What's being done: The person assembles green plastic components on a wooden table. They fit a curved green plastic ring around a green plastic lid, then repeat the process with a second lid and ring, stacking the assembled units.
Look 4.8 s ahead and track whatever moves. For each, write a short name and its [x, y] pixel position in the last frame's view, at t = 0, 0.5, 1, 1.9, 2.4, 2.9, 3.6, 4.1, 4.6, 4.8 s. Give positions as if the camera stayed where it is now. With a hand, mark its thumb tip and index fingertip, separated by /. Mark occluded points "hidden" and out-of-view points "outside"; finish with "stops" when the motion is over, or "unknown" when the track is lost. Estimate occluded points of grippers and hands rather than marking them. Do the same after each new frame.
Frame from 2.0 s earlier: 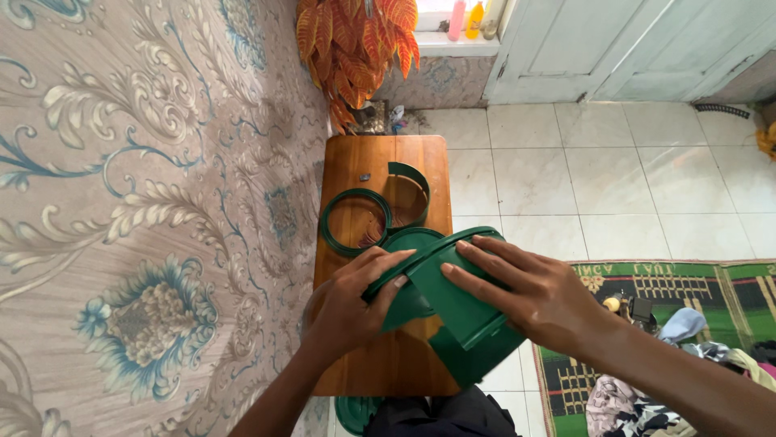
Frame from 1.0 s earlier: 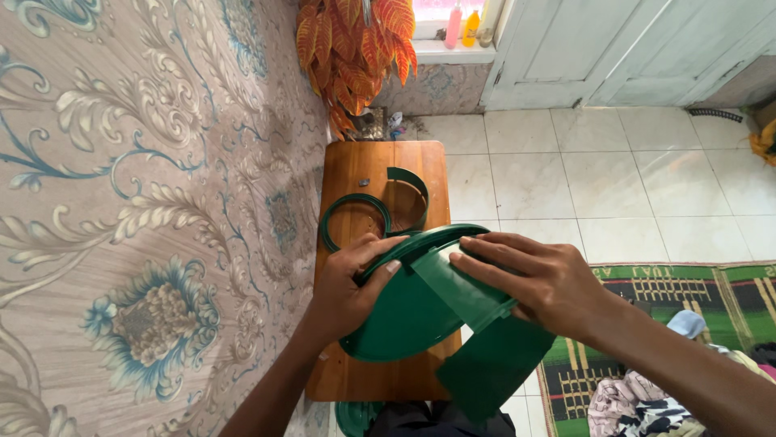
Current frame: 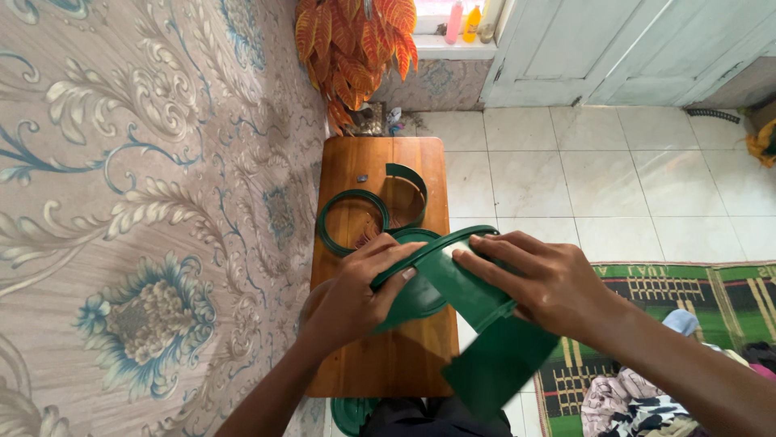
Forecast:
large round green plastic lid: [424, 274] [426, 296] [441, 300] [411, 263] [425, 290] [474, 310] [415, 230] [426, 210] [333, 195] [320, 202]
long curved green plastic strip: [512, 323] [523, 316] [541, 289] [562, 273] [529, 228] [493, 215] [442, 159] [477, 165] [573, 131] [565, 143]
left hand: [409, 272]/[420, 246] [410, 280]/[420, 247] [392, 251]/[398, 231] [353, 243]/[350, 220] [374, 269]/[371, 249] [392, 279]/[409, 274] [343, 199]/[352, 192] [368, 186]/[373, 174] [274, 205]/[265, 191] [258, 213]/[247, 199]
right hand: [493, 293]/[457, 254] [496, 288]/[451, 250] [489, 240]/[449, 176] [548, 194]/[535, 157] [555, 185]/[546, 184] [557, 239]/[573, 235] [505, 274]/[515, 184] [496, 190]/[502, 171] [581, 161]/[575, 156] [576, 175]/[569, 168]

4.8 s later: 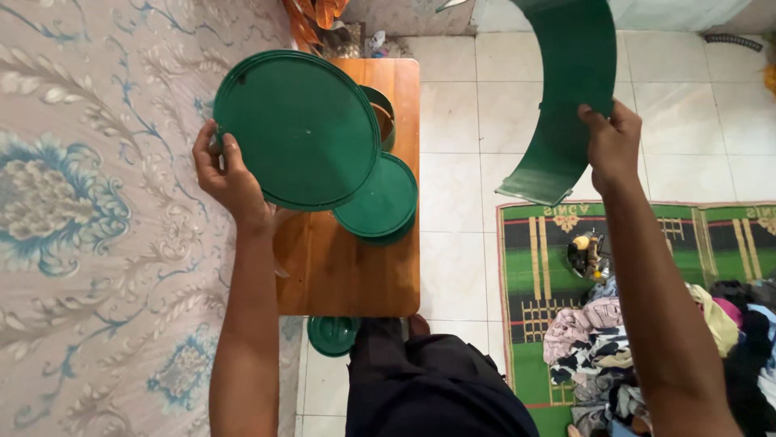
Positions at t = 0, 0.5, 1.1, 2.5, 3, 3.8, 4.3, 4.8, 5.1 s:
large round green plastic lid: [298, 130] [300, 145] [327, 182] [414, 317] [414, 324] stops
long curved green plastic strip: [577, 70] [555, 75] [623, 81] [469, 266] [465, 277] [469, 266] [464, 266] stops
left hand: [229, 139]/[216, 122] [231, 147]/[219, 133] [256, 180]/[267, 183] [356, 288]/[371, 278] [352, 290]/[373, 284] [350, 288]/[379, 287] [354, 282]/[379, 285] stops
right hand: [584, 108]/[578, 100] [568, 117]/[560, 116] [644, 108]/[629, 116] [490, 283]/[490, 262] [482, 286]/[482, 268] [491, 284]/[490, 264] [487, 286]/[486, 262] [479, 275]/[476, 256] [477, 278]/[476, 261]

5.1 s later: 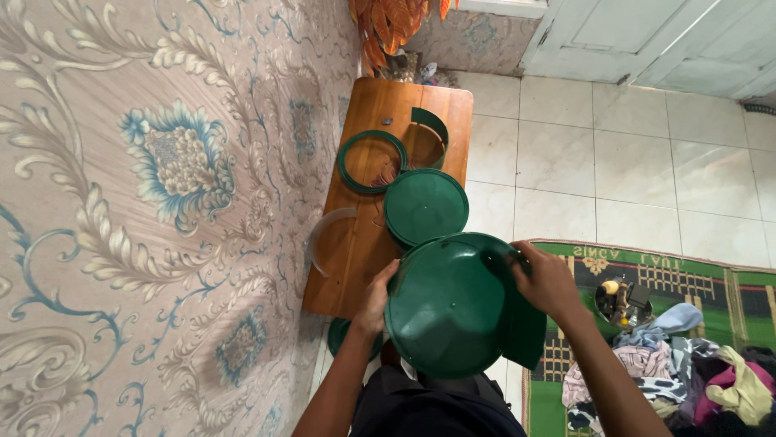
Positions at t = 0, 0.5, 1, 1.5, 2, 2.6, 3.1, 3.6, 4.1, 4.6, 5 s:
large round green plastic lid: [450, 306] [449, 308] [448, 297] [451, 287] [449, 279] [453, 281] [454, 280] [451, 278] [455, 273] [457, 272] [438, 257]
long curved green plastic strip: [497, 255] [500, 258] [503, 245] [506, 234] [509, 227] [518, 221] [504, 208] [501, 202] [513, 206] [515, 210] [493, 209]
left hand: [394, 261]/[413, 263] [391, 261]/[411, 262] [389, 249]/[405, 246] [382, 231]/[404, 225] [401, 244]/[400, 213] [392, 226]/[405, 213] [384, 208]/[404, 207] [378, 199]/[402, 202] [393, 206]/[410, 203] [369, 204]/[406, 202] [389, 226]/[422, 212]
right hand: [511, 262]/[511, 247] [515, 272]/[510, 258] [526, 272]/[514, 248] [530, 262]/[517, 247] [534, 248]/[517, 245] [542, 237]/[523, 226] [541, 222]/[524, 224] [544, 221]/[526, 223] [553, 226]/[533, 222] [558, 235]/[542, 215] [526, 227]/[518, 216]

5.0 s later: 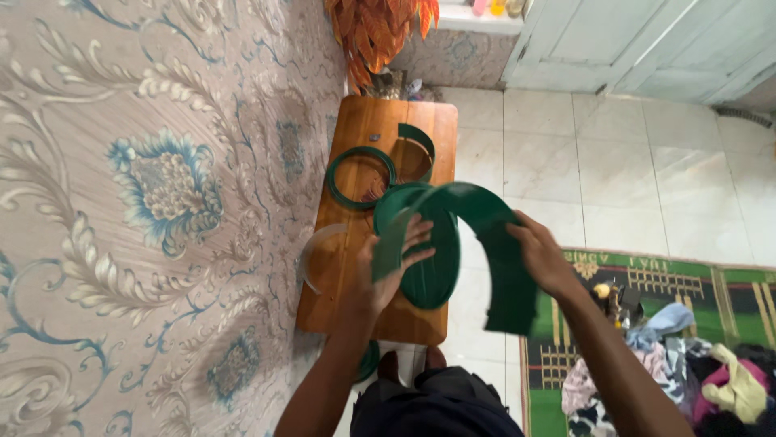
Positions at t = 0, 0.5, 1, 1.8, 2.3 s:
large round green plastic lid: [429, 257] [383, 342] [383, 342] hidden hidden
long curved green plastic strip: [483, 209] [489, 246] [489, 263] [446, 219] [451, 219]
left hand: [380, 229]/[413, 214] [357, 295]/[352, 286] [349, 330]/[346, 325] [384, 234]/[380, 218] [380, 220]/[380, 213]
right hand: [516, 225]/[508, 215] [512, 262]/[500, 263] [510, 278]/[501, 281] [467, 240]/[468, 239] [463, 239]/[458, 231]

